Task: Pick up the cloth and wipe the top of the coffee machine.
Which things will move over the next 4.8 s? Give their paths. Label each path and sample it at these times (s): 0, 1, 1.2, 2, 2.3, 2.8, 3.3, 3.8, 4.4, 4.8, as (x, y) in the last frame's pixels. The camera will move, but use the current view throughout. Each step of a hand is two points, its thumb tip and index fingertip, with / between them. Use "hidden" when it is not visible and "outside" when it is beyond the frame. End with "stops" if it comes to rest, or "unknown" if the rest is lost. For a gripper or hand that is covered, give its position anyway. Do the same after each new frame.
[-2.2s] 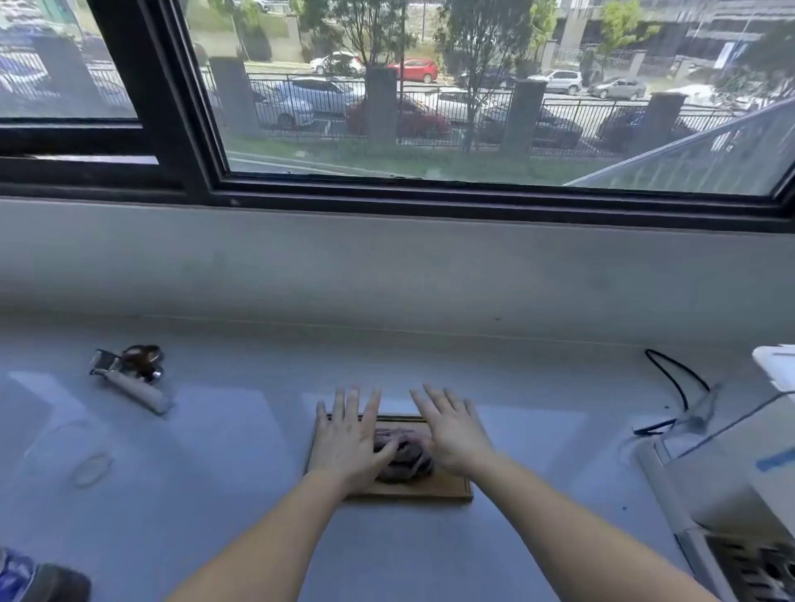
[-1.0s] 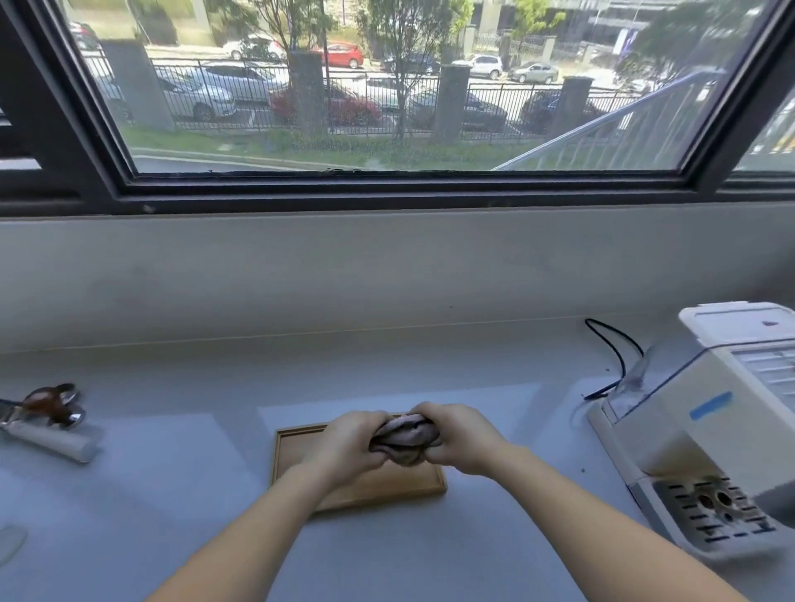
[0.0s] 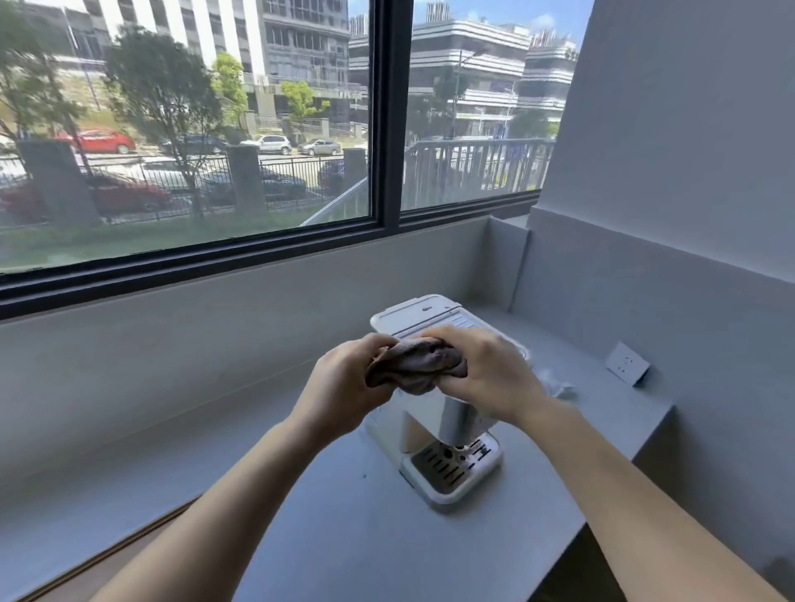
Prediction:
gray-brown cloth: (416, 364) (504, 350) (499, 334) (485, 328) (478, 322) (476, 323) (468, 350) (458, 327) (438, 323) (463, 323)
left hand: (388, 386)/(398, 347) (483, 379)/(473, 378) (476, 381)/(471, 383) (469, 380)/(467, 384) (471, 381)/(468, 387) (475, 384)/(469, 390) (479, 380)/(471, 384) (479, 379)/(473, 386) (474, 382)/(468, 386) (472, 384)/(471, 383)
right hand: (441, 382)/(420, 344) (504, 365)/(501, 355) (496, 339)/(500, 339) (480, 334)/(483, 340) (476, 325)/(480, 332) (472, 333)/(463, 325) (470, 357)/(462, 360) (459, 333)/(450, 332) (440, 325)/(433, 329) (468, 329)/(457, 326)

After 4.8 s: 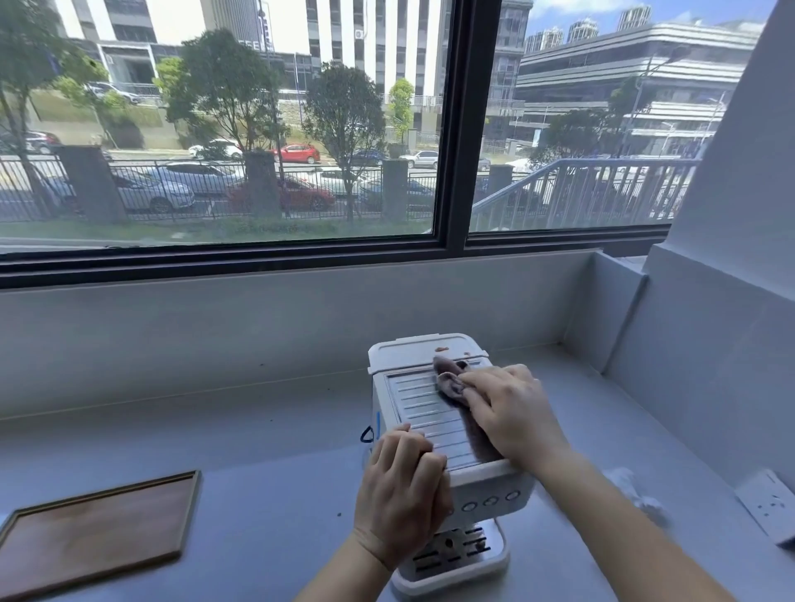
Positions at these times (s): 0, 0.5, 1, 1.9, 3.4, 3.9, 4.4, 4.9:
gray-brown cloth: (451, 380) (432, 395) (468, 422) (440, 361) (396, 374) (458, 420) (472, 421) (430, 339)
left hand: (436, 462)/(435, 460) (450, 463)/(443, 457) (489, 433)/(482, 398) (420, 357)/(432, 351) (380, 375)/(381, 370) (452, 414)/(438, 411) (465, 381)/(469, 361) (453, 427)/(442, 386)
right hand: (466, 388)/(457, 381) (447, 408)/(431, 389) (498, 402)/(494, 413) (481, 403)/(480, 382) (483, 403)/(480, 383) (498, 405)/(486, 397) (454, 471)/(445, 402) (420, 335)/(423, 333)

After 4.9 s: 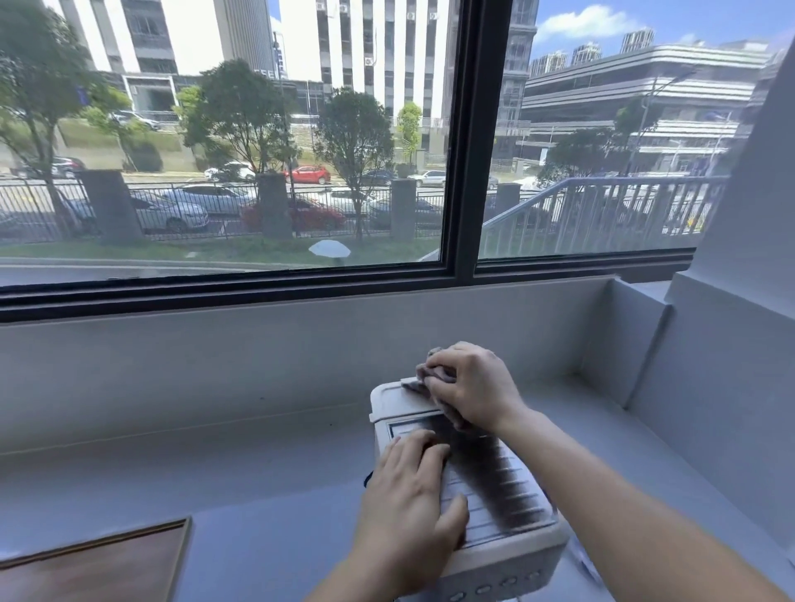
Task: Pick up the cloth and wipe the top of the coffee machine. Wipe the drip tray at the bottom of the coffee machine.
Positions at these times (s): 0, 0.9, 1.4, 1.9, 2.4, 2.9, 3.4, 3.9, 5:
gray-brown cloth: (437, 382) (495, 430) (506, 471) (452, 464) (507, 454) outside outside outside (481, 588)
left hand: (464, 492)/(451, 439) (458, 488)/(451, 450) (455, 490)/(448, 454) (441, 488)/(426, 439) (437, 485)/(431, 454) outside outside stops
right hand: (426, 378)/(429, 375) (491, 418)/(484, 418) (508, 479)/(506, 474) (444, 475)/(439, 461) (506, 450)/(506, 443) (570, 588)/(565, 593) outside outside/(506, 599) (480, 579)/(474, 571)

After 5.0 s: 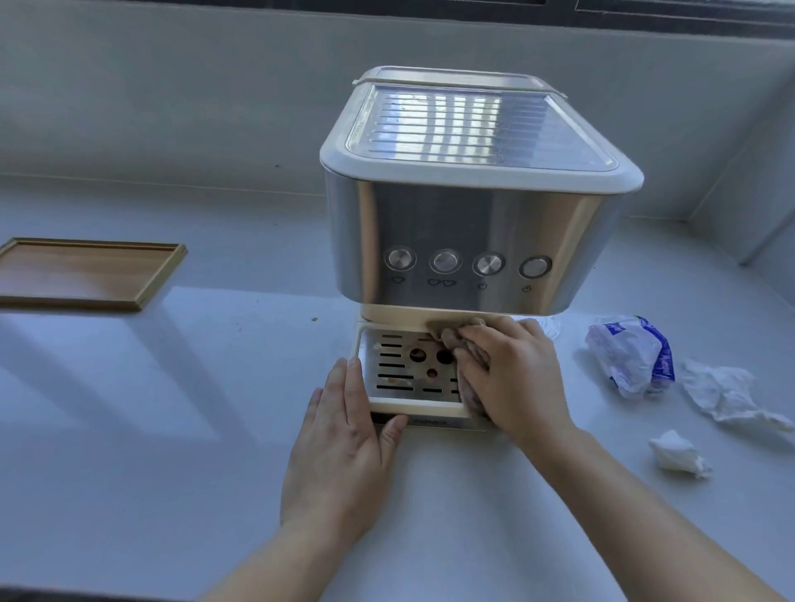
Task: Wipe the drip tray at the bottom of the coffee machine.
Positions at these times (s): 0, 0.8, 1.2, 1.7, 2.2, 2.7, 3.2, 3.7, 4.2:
gray-brown cloth: (467, 357) (427, 349) (442, 360) (419, 363) (369, 354) (351, 361) (391, 373) (377, 340) (438, 505)
left hand: (397, 414)/(347, 349) (392, 413)/(345, 350) (390, 410)/(344, 353) (393, 409)/(342, 352) (386, 408)/(342, 348) (380, 431)/(354, 351) (414, 395)/(403, 332) (370, 342)/(368, 318) (437, 527)/(425, 479)
right hand: (467, 346)/(464, 341) (424, 336)/(409, 336) (442, 343)/(432, 332) (419, 367)/(409, 356) (372, 351)/(360, 345) (350, 358)/(335, 337) (472, 377)/(458, 360) stops

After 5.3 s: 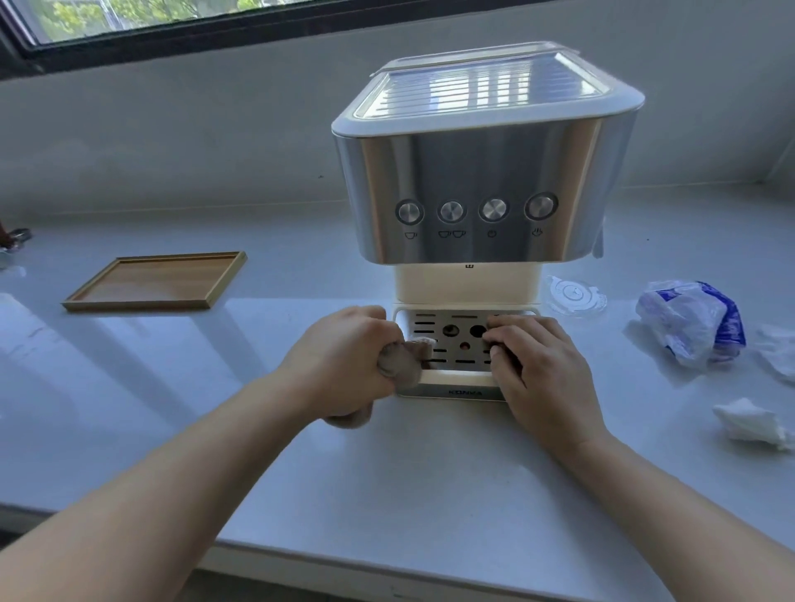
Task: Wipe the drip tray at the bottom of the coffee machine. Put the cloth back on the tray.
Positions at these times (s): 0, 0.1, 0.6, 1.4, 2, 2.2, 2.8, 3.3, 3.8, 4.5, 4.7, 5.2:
gray-brown cloth: (388, 372) (399, 371) (360, 364) (359, 317) (389, 345) (391, 376) (419, 424) (522, 434) (533, 367) (480, 450) (496, 447) (315, 420)
left hand: (381, 373)/(390, 357) (400, 372)/(397, 368) (358, 363)/(359, 354) (348, 326)/(363, 304) (369, 354)/(397, 323) (366, 380)/(405, 352) (415, 451)/(425, 374) (388, 395)/(384, 347) (405, 379)/(402, 339) (393, 383)/(385, 347) (435, 475)/(445, 402) (243, 436)/(231, 426)
right hand: (503, 349)/(489, 342) (505, 344)/(489, 339) (516, 346)/(493, 323) (502, 349)/(489, 338) (503, 350)/(490, 339) (506, 351)/(492, 339) (485, 367)/(473, 347) (534, 451)/(544, 429) (548, 383)/(518, 361) (508, 502)/(483, 412) (508, 507)/(489, 422) (277, 432)/(260, 386)

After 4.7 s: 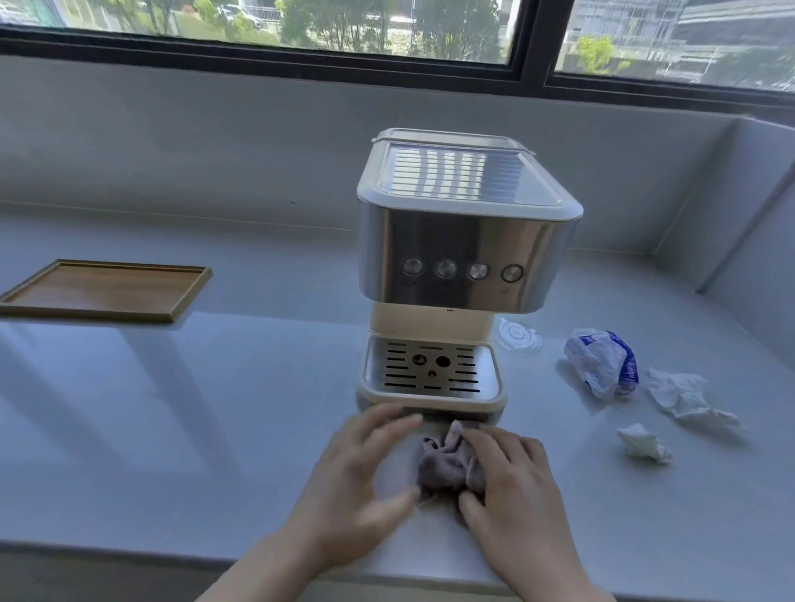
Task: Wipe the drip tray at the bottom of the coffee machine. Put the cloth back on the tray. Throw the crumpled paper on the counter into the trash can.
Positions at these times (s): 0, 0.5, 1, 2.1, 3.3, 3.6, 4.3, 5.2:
gray-brown cloth: (450, 465) (296, 444) (189, 405) (201, 417) (145, 406) stops
small crumpled white paper wad: (645, 443) (645, 443) (645, 443) (645, 443) (645, 443) (645, 443) (645, 443) (626, 464)
larger crumpled white tissue: (687, 398) (687, 398) (687, 398) (687, 398) (687, 398) (687, 398) (687, 398) (698, 441)
left hand: (411, 487)/(421, 422) (226, 453)/(216, 443) (62, 397)/(48, 392) (45, 416)/(79, 355) (537, 515)/(536, 419) (653, 481)/(629, 405) (679, 426)/(665, 400) (626, 464)/(624, 460)
right hand: (468, 514)/(455, 440) (263, 449)/(247, 404) (113, 399)/(97, 361) (110, 420)/(143, 367) (641, 549)/(646, 467) (735, 500)/(705, 435) (717, 399)/(691, 356) (734, 445)/(718, 452)

